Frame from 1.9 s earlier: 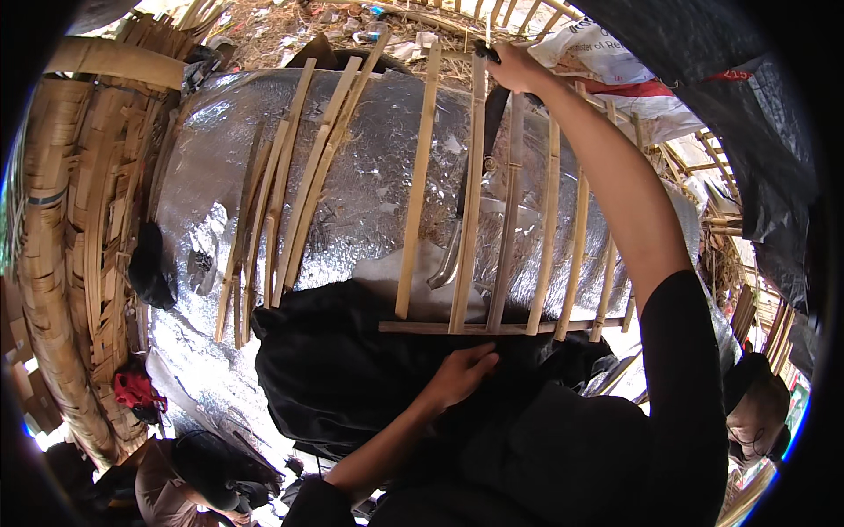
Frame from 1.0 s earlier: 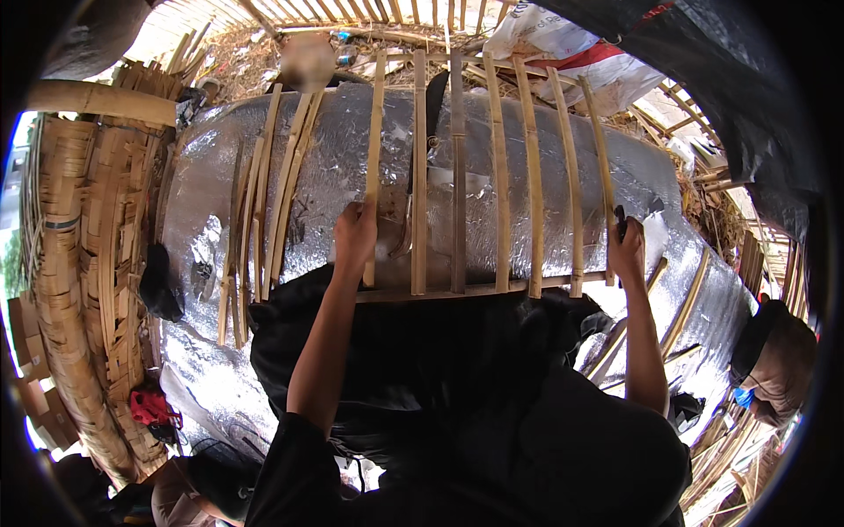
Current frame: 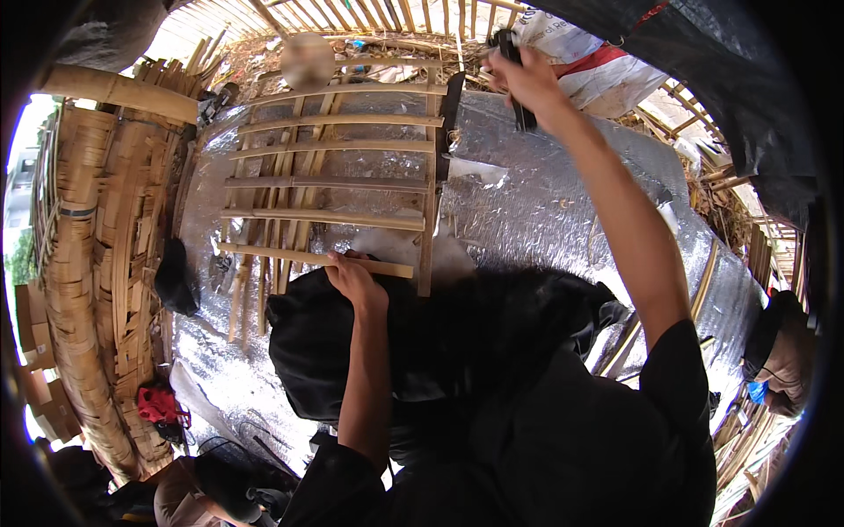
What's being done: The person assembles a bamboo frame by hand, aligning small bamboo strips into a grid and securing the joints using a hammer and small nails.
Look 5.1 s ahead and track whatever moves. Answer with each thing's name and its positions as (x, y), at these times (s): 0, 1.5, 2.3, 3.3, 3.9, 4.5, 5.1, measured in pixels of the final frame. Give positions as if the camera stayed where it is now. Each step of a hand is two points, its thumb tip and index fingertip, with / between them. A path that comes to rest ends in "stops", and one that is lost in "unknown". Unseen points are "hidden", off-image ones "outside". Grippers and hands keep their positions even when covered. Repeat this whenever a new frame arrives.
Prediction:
bamboo slat frame: (336, 161) (348, 145) (347, 141) (357, 149) (348, 154) (359, 157) (356, 139)
black claw hammer: (516, 76) (587, 241) stops
machete with metal handle: (444, 152) (444, 152) (474, 168) stops
left hand: (331, 249)/(343, 250) (397, 266)/(378, 262) (409, 302)/(388, 290) (432, 204)/(421, 180) (421, 180)/(411, 158) (256, 182)/(236, 183) (228, 217)/(227, 224)
right hand: (498, 60)/(500, 68) (445, 204)/(462, 211) (482, 204)/(496, 204) (471, 236)/(471, 237) (470, 237)/(488, 234) (458, 259)/(467, 262) (481, 219)/(486, 214)

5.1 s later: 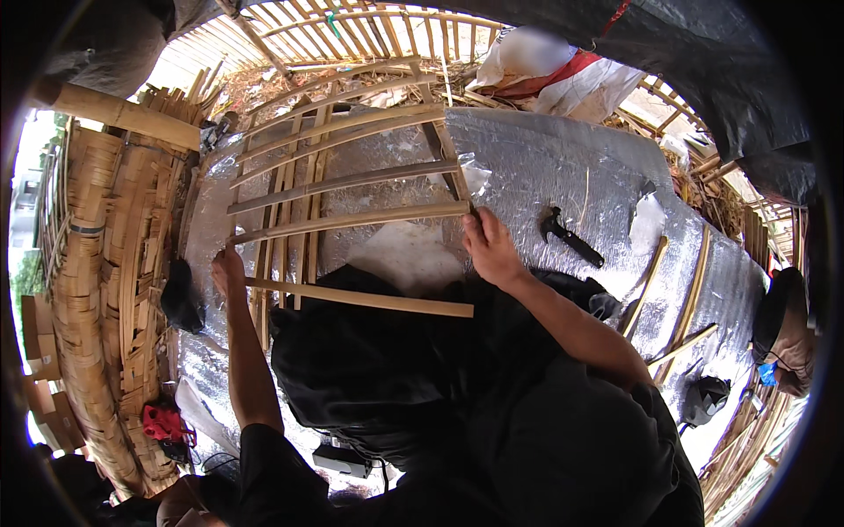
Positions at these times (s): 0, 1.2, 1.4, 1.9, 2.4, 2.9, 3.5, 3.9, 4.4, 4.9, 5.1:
bamboo slat frame: (346, 161) (357, 201) (358, 199) (356, 205) (364, 207) (366, 208) (359, 205) stops
machete with metal handle: (446, 171) (446, 171) (446, 171) (446, 171) (446, 171) (467, 185) (488, 210) (488, 210) (482, 203) (428, 197) (408, 196)
left hand: (230, 238)/(230, 246) (252, 272)/(249, 283) (269, 255)/(238, 257) (432, 180)/(424, 158) (458, 255)/(445, 234) (455, 258)/(440, 243) (462, 225)/(442, 214) (457, 208)/(437, 199) (473, 237)/(458, 230) (471, 245)/(457, 236) (442, 230)/(430, 216)
right hand: (464, 225)/(469, 220) (476, 243)/(480, 244) (481, 242)/(485, 247) (474, 256)/(480, 259) (482, 250)/(489, 240) (491, 247)/(508, 234) (477, 265)/(486, 266) (476, 261)/(486, 257) (511, 238)/(516, 218) (476, 228)/(480, 210) (494, 239)/(496, 218)

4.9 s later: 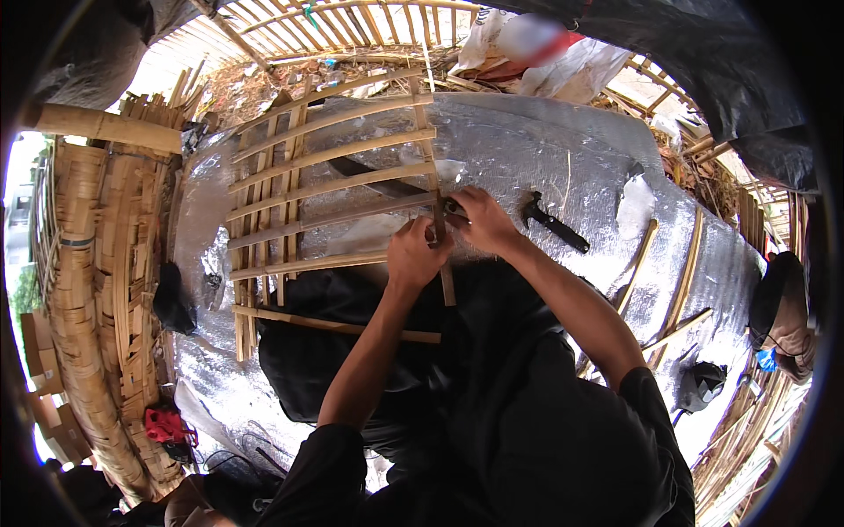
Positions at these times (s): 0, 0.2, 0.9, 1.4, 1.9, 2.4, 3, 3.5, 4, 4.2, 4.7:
bamboo slat frame: (332, 198) (332, 203) (332, 203) (331, 202) (331, 202) (330, 197) (324, 205) (320, 211) (329, 202) (323, 202) (325, 195)
machete with metal handle: (400, 188) (378, 189) stops
left hand: (448, 235)/(433, 225) (416, 221)/(403, 207) (416, 207)/(414, 192) (414, 204)/(409, 189) (419, 254)/(412, 242) (421, 220)/(413, 210) (414, 234)/(406, 221) (375, 241)/(365, 230) (225, 266)/(227, 278) (219, 270)/(222, 275) (216, 270)/(222, 280)
right hand: (453, 216)/(456, 197) (472, 227)/(472, 206) (452, 257)/(461, 254) (447, 265)/(454, 263) (443, 266)/(453, 270) (446, 234)/(456, 236) (440, 251)/(445, 245) (438, 275)/(445, 264) (443, 261)/(451, 253) (444, 253)/(443, 258) (456, 264)/(458, 265)

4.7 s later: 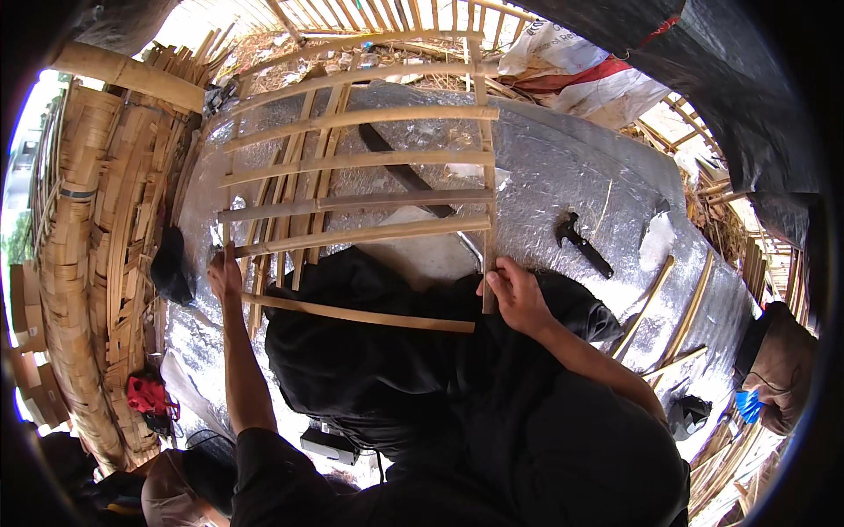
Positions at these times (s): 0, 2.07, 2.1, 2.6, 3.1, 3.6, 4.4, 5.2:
bamboo slat frame: (359, 179) (340, 179) (341, 180) (333, 181) (349, 181) (354, 187) (354, 191) (352, 195)
left hand: (226, 242)/(230, 253) (382, 188)/(366, 176) (383, 190)/(367, 178) (238, 225)/(222, 239) (251, 245)/(245, 249) (252, 240)/(245, 245) (248, 239)/(236, 241) (433, 257)/(424, 240)
right hand: (491, 273)/(492, 274) (463, 262)/(464, 254) (463, 261)/(464, 253) (458, 253)/(458, 252) (450, 244)/(454, 239) (454, 253)/(461, 254) (470, 267)/(480, 280) (471, 267)/(484, 267)

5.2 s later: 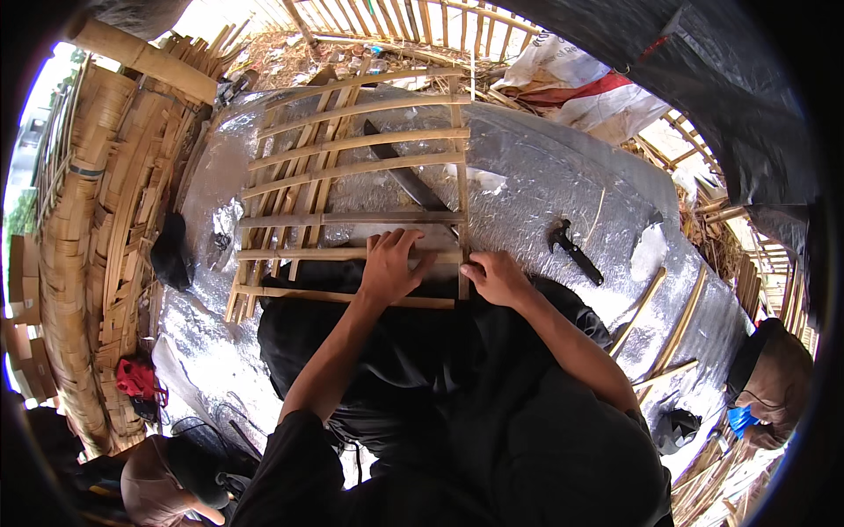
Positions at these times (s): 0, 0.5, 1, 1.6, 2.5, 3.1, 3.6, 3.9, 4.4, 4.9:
left hand: (427, 256)/(420, 239) (436, 177)/(427, 153) (438, 222)/(432, 205) (445, 254)/(438, 245) (444, 248)/(441, 242) (443, 255)/(444, 246) (445, 254)/(427, 248) (447, 253)/(429, 246) (455, 252)/(436, 231) (470, 273)/(433, 235)
right hand: (465, 268)/(477, 270) (465, 270)/(479, 272) (466, 277)/(477, 275) (464, 271)/(476, 268) (465, 269)/(473, 251) (459, 266)/(466, 244) (467, 256)/(469, 251) (465, 259)/(468, 255) (465, 251)/(468, 250) (457, 237)/(471, 249)

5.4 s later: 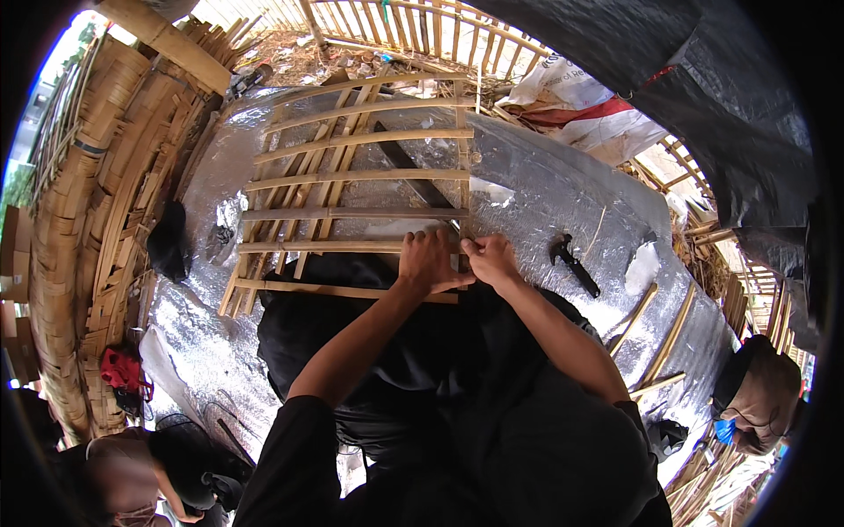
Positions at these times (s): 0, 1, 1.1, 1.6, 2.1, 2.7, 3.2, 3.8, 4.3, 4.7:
left hand: (472, 275)/(439, 238) (468, 270)/(439, 238) (466, 272)/(436, 236) (467, 273)/(433, 233) (471, 275)/(437, 237) (472, 272)/(442, 241) (470, 271)/(438, 248) (466, 294)/(435, 269) (469, 280)/(432, 260) (469, 296)/(437, 274)
right hand: (463, 241)/(470, 252) (468, 254)/(471, 250) (469, 257)/(473, 249) (466, 248)/(473, 245) (466, 249)/(471, 241) (472, 252)/(473, 226) (471, 173)/(474, 164) (468, 186)/(466, 195) (442, 170)/(443, 176) (465, 186)/(460, 197)

